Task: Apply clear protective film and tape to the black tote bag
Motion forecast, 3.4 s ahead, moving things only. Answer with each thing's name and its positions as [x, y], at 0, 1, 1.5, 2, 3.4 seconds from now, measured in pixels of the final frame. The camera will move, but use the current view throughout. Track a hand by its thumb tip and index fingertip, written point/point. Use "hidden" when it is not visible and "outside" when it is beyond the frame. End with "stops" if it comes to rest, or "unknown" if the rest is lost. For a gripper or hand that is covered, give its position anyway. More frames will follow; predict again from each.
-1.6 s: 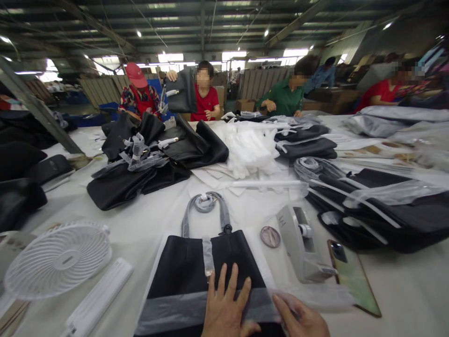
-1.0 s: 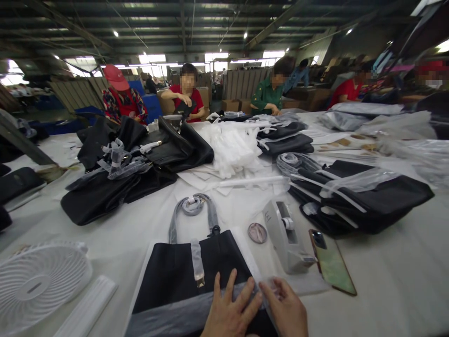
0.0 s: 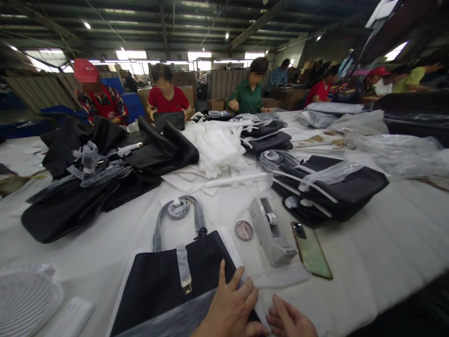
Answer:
clear protective film strip: [207, 307] [203, 305] [189, 315] [170, 319] [178, 318]
left hand: [265, 327]/[258, 292] [258, 302]/[252, 292] [259, 306]/[254, 279] [232, 284]/[241, 260] [182, 299]/[183, 311]
right hand: [271, 294]/[267, 299] [274, 263]/[280, 275] unknown

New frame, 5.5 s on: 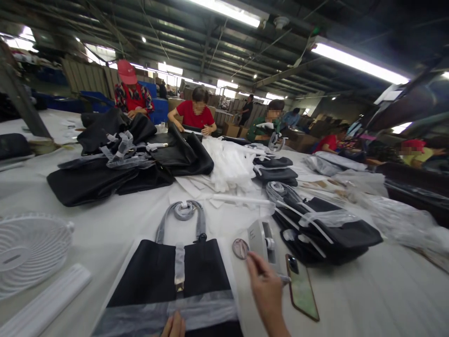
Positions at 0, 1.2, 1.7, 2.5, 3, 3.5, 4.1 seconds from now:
clear protective film strip: hidden hidden [177, 311] [162, 306] stops
piece of clear tape: hidden [290, 286] [244, 294] [154, 310] [153, 306] hidden hidden
right hand: [247, 263]/[248, 257] [291, 296]/[288, 296] unknown

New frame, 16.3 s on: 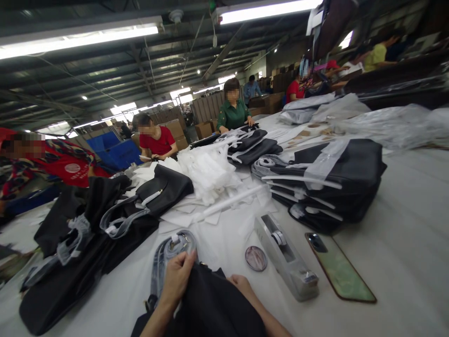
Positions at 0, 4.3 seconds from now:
black tote bag with wrapped handles: [203, 307] [202, 335]
left hand: [196, 254]/[186, 270] [214, 280]/[212, 279]
right hand: [220, 273]/[224, 282] [284, 320]/[273, 311]

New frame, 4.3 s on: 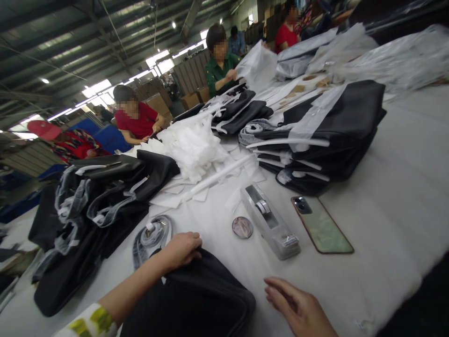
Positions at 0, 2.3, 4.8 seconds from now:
black tote bag with wrapped handles: [189, 301] [180, 298] [164, 326]
left hand: [200, 253]/[198, 253] [147, 333]/[150, 306] outside
right hand: [263, 281]/[257, 272] [205, 252]/[216, 251] unknown

